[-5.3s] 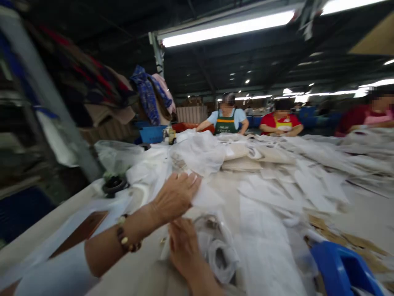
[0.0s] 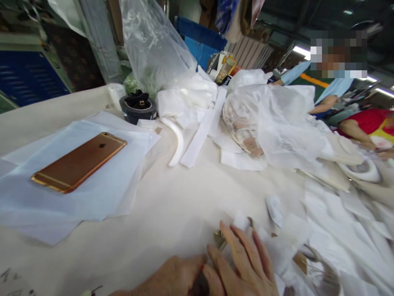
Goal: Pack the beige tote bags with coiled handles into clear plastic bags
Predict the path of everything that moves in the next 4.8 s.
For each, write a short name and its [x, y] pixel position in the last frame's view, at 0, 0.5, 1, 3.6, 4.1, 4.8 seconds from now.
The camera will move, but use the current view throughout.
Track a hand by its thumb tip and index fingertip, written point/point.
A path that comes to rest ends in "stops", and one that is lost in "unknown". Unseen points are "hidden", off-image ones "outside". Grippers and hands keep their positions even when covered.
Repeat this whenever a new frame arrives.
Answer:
beige tote bag with coiled handles and white band: [259, 280] [274, 286] outside hidden hidden outside
right hand: [212, 260]/[213, 247] [214, 248]/[219, 217] [234, 258]/[221, 240] unknown

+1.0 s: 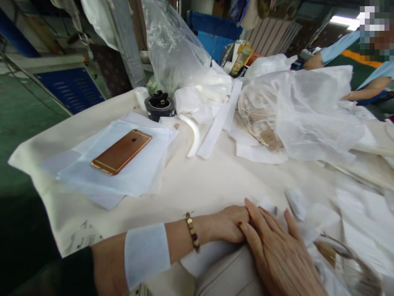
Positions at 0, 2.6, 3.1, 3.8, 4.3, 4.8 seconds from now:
beige tote bag with coiled handles and white band: [252, 275] hidden hidden outside outside outside

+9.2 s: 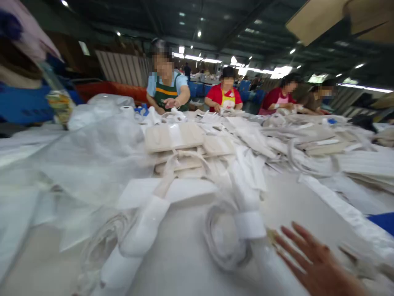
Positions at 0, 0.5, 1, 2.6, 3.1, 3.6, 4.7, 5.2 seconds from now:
right hand: [341, 250]/[311, 225] outside outside unknown

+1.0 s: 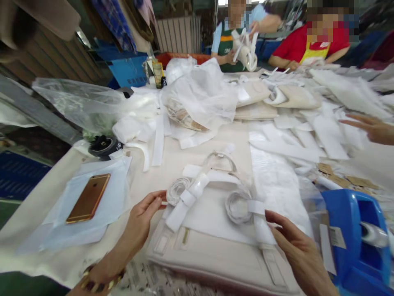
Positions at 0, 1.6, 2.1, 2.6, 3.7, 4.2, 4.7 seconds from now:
beige tote bag with coiled handles: [219, 230] [204, 186] [208, 214] [214, 251] [217, 248] [214, 230] [216, 230]
left hand: [166, 193]/[169, 192] [177, 215]/[178, 208] unknown

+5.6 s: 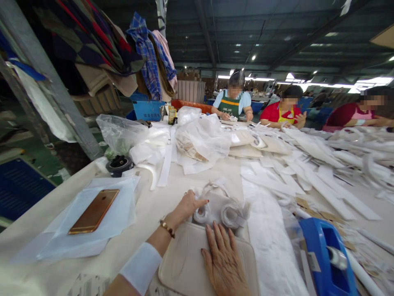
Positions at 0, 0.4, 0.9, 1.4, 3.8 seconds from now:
beige tote bag with coiled handles: [209, 255] [213, 251] [214, 247] [204, 235] [208, 209]
left hand: [206, 200]/[198, 196] [217, 216]/[220, 214] [211, 215]/[216, 216] [234, 193]/[238, 193] [205, 183]/[200, 171]
right hand: [206, 248]/[207, 228] [211, 247]/[207, 231] [235, 213]/[237, 208] [237, 215]/[238, 209] unknown

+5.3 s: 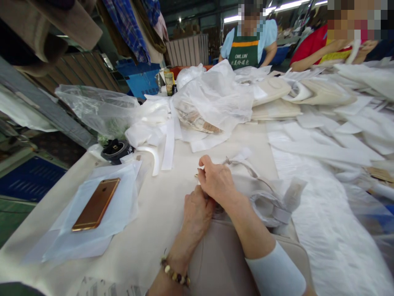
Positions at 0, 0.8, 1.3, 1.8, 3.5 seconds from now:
beige tote bag with coiled handles: [243, 251] [244, 251] [243, 253] [240, 247] [238, 218]
left hand: [209, 194]/[208, 194] [208, 195]/[205, 197] [208, 197]/[206, 198] [209, 198]/[207, 202] [238, 172]/[235, 178]
right hand: [201, 170]/[200, 166] [203, 169]/[201, 159] [201, 170]/[198, 160] [204, 168]/[203, 158] unknown

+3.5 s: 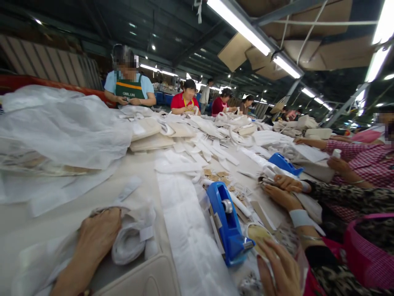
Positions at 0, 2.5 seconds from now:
beige tote bag with coiled handles: [117, 275] outside
left hand: [112, 216]/[114, 223] [131, 228]/[138, 229]
right hand: [261, 256]/[258, 239] [181, 241]/[186, 241]

